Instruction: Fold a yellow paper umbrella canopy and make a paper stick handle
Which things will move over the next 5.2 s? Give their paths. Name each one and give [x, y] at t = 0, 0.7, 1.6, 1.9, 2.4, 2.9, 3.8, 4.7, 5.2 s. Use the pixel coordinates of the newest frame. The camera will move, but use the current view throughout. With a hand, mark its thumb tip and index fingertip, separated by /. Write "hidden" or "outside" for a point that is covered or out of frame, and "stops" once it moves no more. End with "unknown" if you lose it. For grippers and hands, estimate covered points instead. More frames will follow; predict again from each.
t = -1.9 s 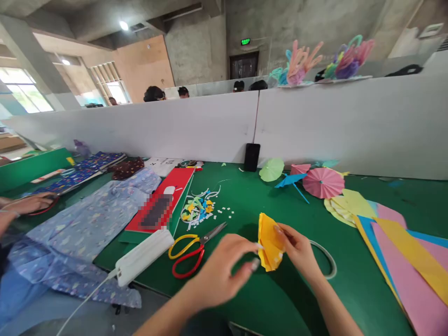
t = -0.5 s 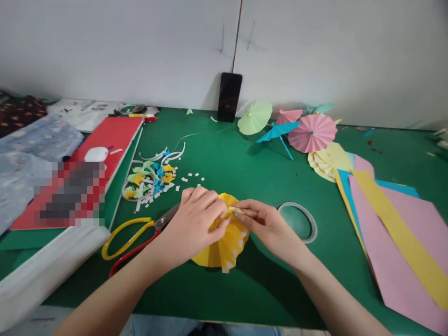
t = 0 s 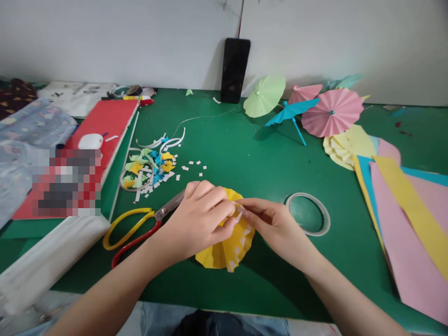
yellow pleated paper canopy: [226, 233] [227, 236] [231, 236] [232, 238] [231, 238] [231, 234] [229, 234] [226, 221] hidden
left hand: [234, 211]/[226, 218] [227, 216]/[221, 220] [229, 220]/[220, 223] [229, 219]/[220, 222] [226, 219]/[219, 225] [224, 216]/[221, 220] [237, 217]/[238, 198] [214, 193]/[222, 186] unknown
right hand: [238, 211]/[227, 205] [249, 222]/[226, 214] [250, 227]/[228, 223] [250, 227]/[230, 226] [250, 226]/[230, 225] [250, 221]/[231, 215] [247, 214]/[236, 189] [249, 200]/[232, 200] unknown

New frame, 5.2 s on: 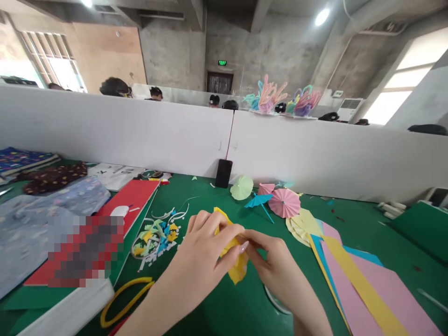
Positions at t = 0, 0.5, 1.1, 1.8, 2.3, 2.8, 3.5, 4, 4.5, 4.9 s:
yellow pleated paper canopy: [232, 252] [227, 254] [230, 247] [235, 254] [242, 268] [243, 270] [242, 271] [237, 254] [234, 248] [234, 245]
left hand: [234, 242]/[241, 238] [211, 240]/[222, 243] [212, 236]/[221, 244] [228, 244]/[226, 246] [223, 252]/[228, 252] [224, 253]/[228, 254] [222, 250]/[223, 257] [193, 214]/[191, 221] [210, 219]/[220, 213] [229, 247]/[219, 249]
right hand: [243, 240]/[231, 246] [242, 242]/[230, 248] [247, 241]/[235, 244] [250, 252]/[237, 258] [255, 260]/[237, 267] [255, 260]/[239, 271] [257, 260]/[238, 270] [255, 248]/[254, 265] [250, 245]/[239, 255] [245, 241]/[237, 240]

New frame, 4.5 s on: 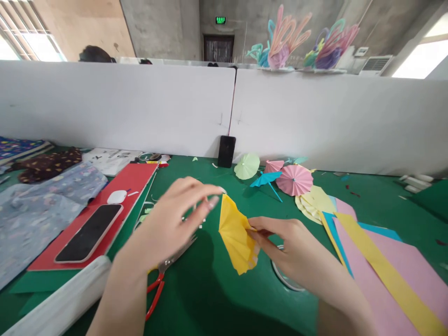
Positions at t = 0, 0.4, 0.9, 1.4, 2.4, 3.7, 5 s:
yellow pleated paper canopy: [238, 235] [238, 231] [230, 247] [225, 249] [236, 253] [244, 262] [244, 251]
left hand: [206, 203]/[220, 195] [231, 235]/[220, 238] [212, 230]/[224, 240] [214, 238]/[230, 242] [229, 231]/[229, 228] [222, 236]/[233, 232] [244, 239]/[246, 237]
right hand: [258, 231]/[245, 243] [252, 226]/[242, 225] [248, 230]/[237, 236] [245, 225]/[238, 218] [247, 231]/[229, 230] [259, 246]/[233, 249] [252, 231]/[237, 214]

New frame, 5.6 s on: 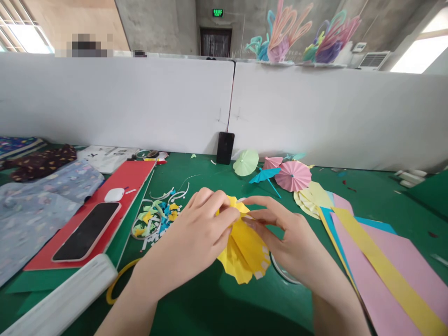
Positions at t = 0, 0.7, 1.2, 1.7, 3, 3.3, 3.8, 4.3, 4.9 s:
yellow pleated paper canopy: [242, 243] [238, 237] [245, 242] [247, 244] [239, 227] [241, 228] [246, 226] [240, 230] [236, 223]
left hand: [224, 222]/[230, 226] [225, 220]/[225, 224] [226, 226]/[225, 233] [221, 230]/[224, 236] [201, 204]/[207, 206] [177, 204]/[165, 216] [223, 233]/[224, 175] [224, 227]/[219, 222] [226, 220]/[205, 223]
right hand: [251, 220]/[241, 204] [249, 227]/[233, 198] [259, 242]/[233, 198] [260, 242]/[233, 197] [261, 227]/[246, 191] [262, 224]/[247, 191] [277, 222]/[269, 192] [291, 226]/[292, 224] [272, 227]/[278, 236]

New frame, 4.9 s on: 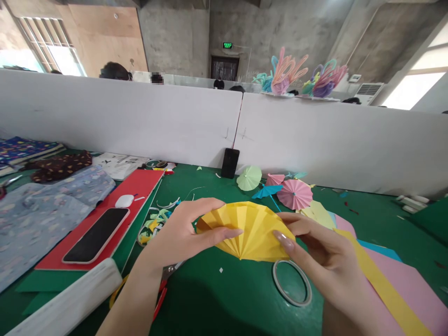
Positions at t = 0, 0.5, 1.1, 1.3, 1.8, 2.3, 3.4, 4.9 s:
yellow pleated paper canopy: [245, 231] [252, 240] [254, 244] [255, 247] [255, 249] [253, 254] [256, 254] [258, 242]
left hand: [237, 227]/[218, 229] [237, 222]/[225, 232] [239, 222]/[231, 236] [239, 225]/[234, 236] [244, 234]/[235, 237] [244, 235]/[240, 238] [250, 233]/[235, 243] [252, 244]/[232, 249]
right hand: [276, 237]/[281, 244] [283, 243]/[290, 255] [284, 248]/[292, 261] [284, 249]/[293, 262] [282, 254]/[291, 264] [280, 255]/[287, 267] [281, 249]/[292, 263] unknown

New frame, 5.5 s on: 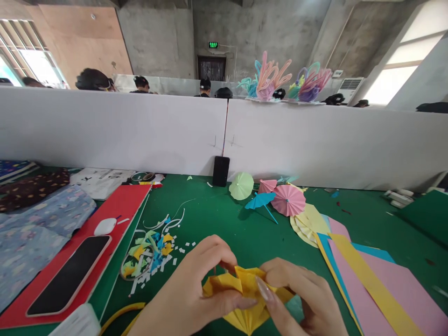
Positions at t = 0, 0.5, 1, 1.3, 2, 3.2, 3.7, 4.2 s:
yellow pleated paper canopy: [246, 299] [244, 292] [240, 291] [240, 291] [242, 290] [233, 273] [224, 302] outside
left hand: [244, 295]/[233, 279] [238, 281]/[237, 281] [237, 263]/[223, 280] [236, 257]/[222, 279] [237, 266]/[227, 276] [225, 249]/[223, 266] [224, 278]/[219, 289] [220, 306]/[213, 324]
right hand: [260, 285]/[270, 305] [261, 282]/[268, 297] [256, 280]/[262, 295] [255, 278]/[261, 293] [255, 278]/[261, 293] [249, 285]/[251, 285] [238, 304]/[243, 315] outside

